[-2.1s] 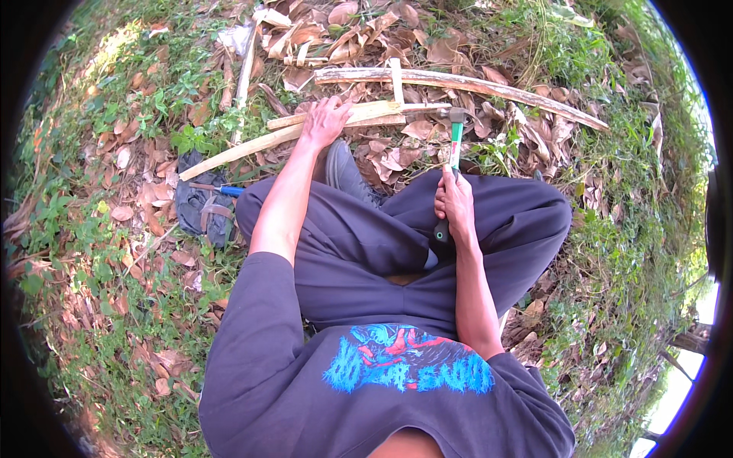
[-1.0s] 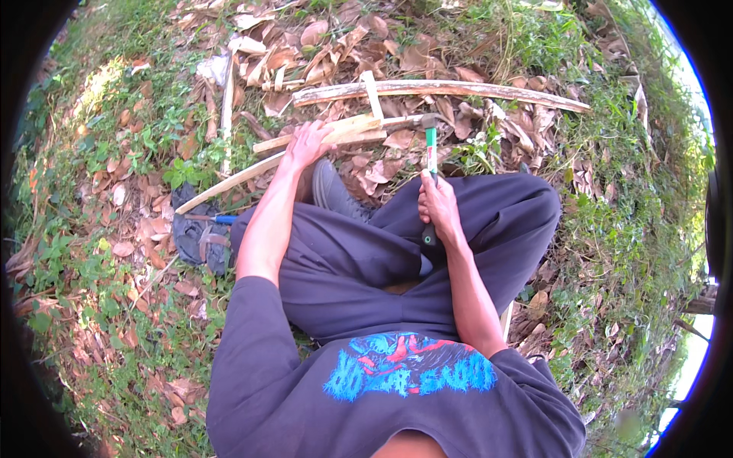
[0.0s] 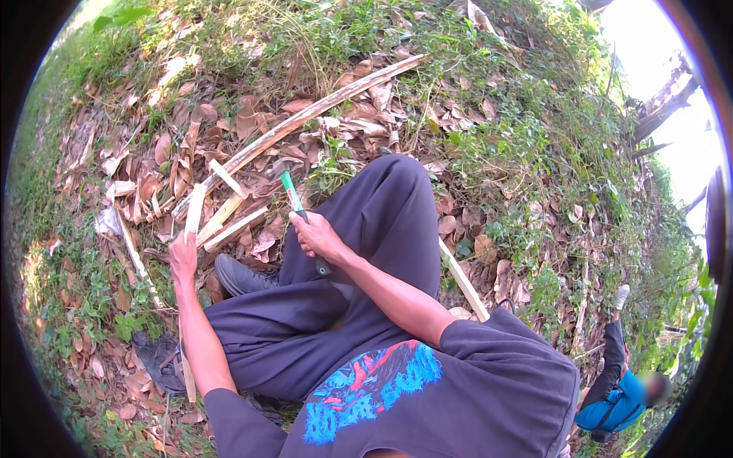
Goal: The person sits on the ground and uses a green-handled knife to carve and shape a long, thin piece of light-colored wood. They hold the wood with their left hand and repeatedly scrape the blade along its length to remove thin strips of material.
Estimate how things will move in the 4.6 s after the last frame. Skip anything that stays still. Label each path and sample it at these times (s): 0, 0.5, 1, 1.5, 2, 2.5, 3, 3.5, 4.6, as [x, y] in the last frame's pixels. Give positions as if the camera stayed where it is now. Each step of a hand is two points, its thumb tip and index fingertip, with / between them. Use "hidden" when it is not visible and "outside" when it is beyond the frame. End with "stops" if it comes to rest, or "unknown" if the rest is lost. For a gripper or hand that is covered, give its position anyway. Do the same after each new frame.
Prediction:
long pale wood strip: [183, 292] [195, 292] [196, 291] [196, 291] [196, 291] [196, 291] [200, 290] [199, 299] [191, 313]
left hand: [192, 231]/[190, 235] [209, 237]/[200, 227] [213, 238]/[202, 229] [214, 237]/[204, 233] [214, 237]/[204, 233] [198, 247]/[187, 237] [207, 367]/[193, 357] [199, 347]/[185, 339] [180, 261]/[166, 251]

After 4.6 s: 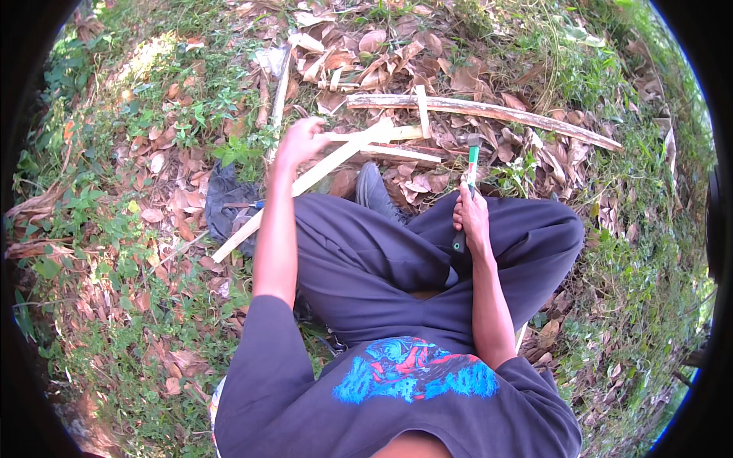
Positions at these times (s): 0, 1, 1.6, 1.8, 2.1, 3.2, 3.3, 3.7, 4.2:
green-handled hammer: [471, 181] [460, 170] [433, 148] [427, 152] [438, 137] [438, 137] [420, 137] [465, 166] [465, 175]
left hand: [330, 139]/[320, 121] [380, 140]/[378, 129] [381, 138]/[377, 133] [380, 137]/[377, 131] [382, 140]/[379, 137] [379, 143]/[377, 135] [380, 138]/[379, 127] [380, 140]/[376, 133] [389, 156]/[379, 135]
right hand: [465, 185]/[462, 201] [454, 179]/[455, 196] [424, 156]/[430, 168] [422, 158]/[430, 167] [427, 145]/[436, 161] [426, 139]/[429, 154] [420, 146]/[430, 159] [461, 172]/[461, 192] [460, 180]/[460, 198]

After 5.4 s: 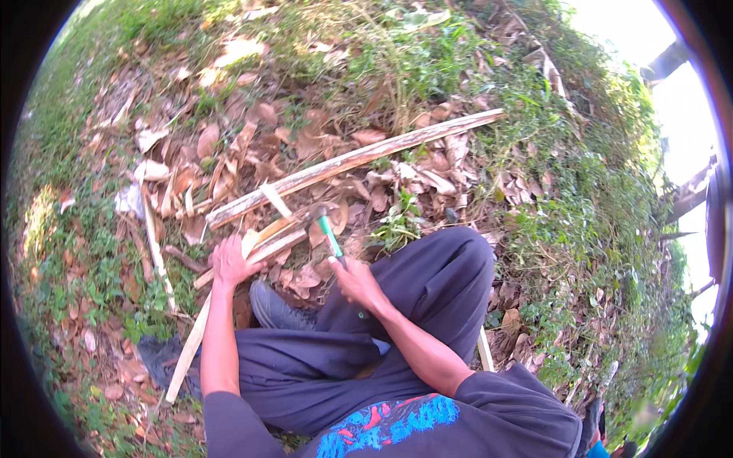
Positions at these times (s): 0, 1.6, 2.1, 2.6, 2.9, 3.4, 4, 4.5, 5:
green-handled hammer: [336, 248] [341, 243] [347, 247] [333, 252] [288, 249] [298, 240] [290, 239] [290, 238] [319, 247]
long pale wood strip: [206, 314] outside outside [206, 320] stops
right hand: [333, 259]/[340, 277] [340, 255]/[345, 266] [336, 255]/[346, 269] [329, 260]/[339, 273] [290, 263]/[306, 264] [291, 258]/[305, 260] [286, 254]/[303, 258] [285, 255]/[304, 257] [318, 261]/[327, 269]

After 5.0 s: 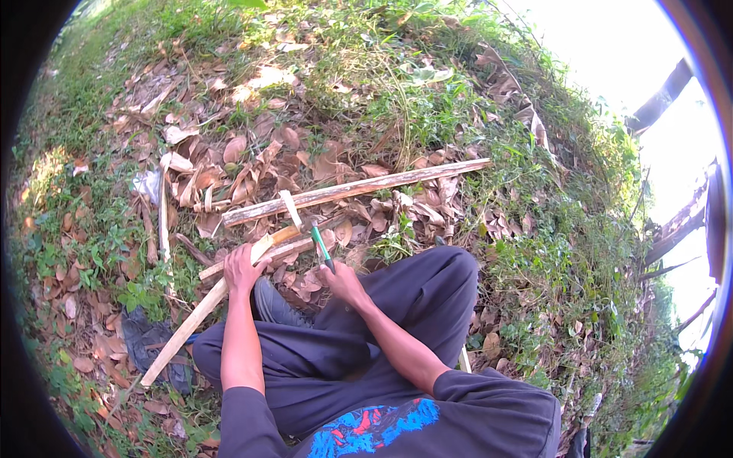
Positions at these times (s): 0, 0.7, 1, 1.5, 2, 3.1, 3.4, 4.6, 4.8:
long pale wood strip: [203, 309] [208, 300] [207, 300] [206, 301] [205, 301] [206, 298] [205, 300] [203, 300] [208, 293]
right hand: [323, 266]/[328, 277] [319, 265]/[326, 274] [318, 265]/[326, 274] [319, 266]/[328, 274] [317, 267]/[325, 275] [319, 266]/[327, 274] [319, 266]/[328, 274] [374, 229]/[380, 217] [519, 195]/[529, 188]

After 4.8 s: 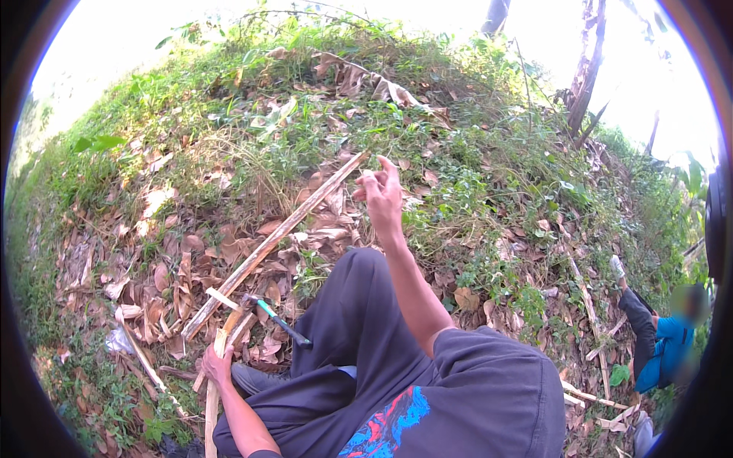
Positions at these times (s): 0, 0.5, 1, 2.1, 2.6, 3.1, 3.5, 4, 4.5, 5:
long pale wood strip: [212, 401] [209, 409] [214, 419] [212, 418] [213, 414] [209, 413] [207, 416] [207, 412] stops
left hand: [232, 351]/[214, 346] [228, 349]/[213, 344] [226, 345]/[217, 342] [201, 342]/[187, 339] [226, 346]/[217, 339] [223, 345]/[214, 336] [223, 342]/[222, 334] [222, 340]/[220, 337] [216, 343]/[215, 342] [209, 344]/[208, 344]
right hand: [363, 178]/[376, 164] [262, 319]/[268, 311] [281, 327]/[285, 325] [279, 323]/[284, 323] [281, 323]/[287, 321] [280, 323]/[287, 322] [280, 324]/[287, 323] [280, 324]/[285, 324] stops

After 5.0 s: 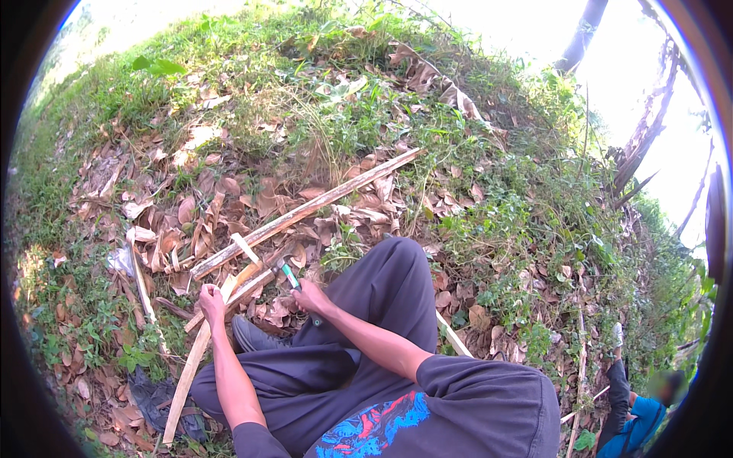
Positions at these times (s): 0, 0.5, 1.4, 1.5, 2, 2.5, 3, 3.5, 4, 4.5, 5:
left hand: [215, 289]/[214, 288] [213, 289]/[213, 289] [206, 290]/[204, 288] [212, 290]/[210, 287] [204, 290]/[204, 290] [146, 300]/[143, 298] [218, 294]/[205, 286] [224, 302]/[218, 294] stops

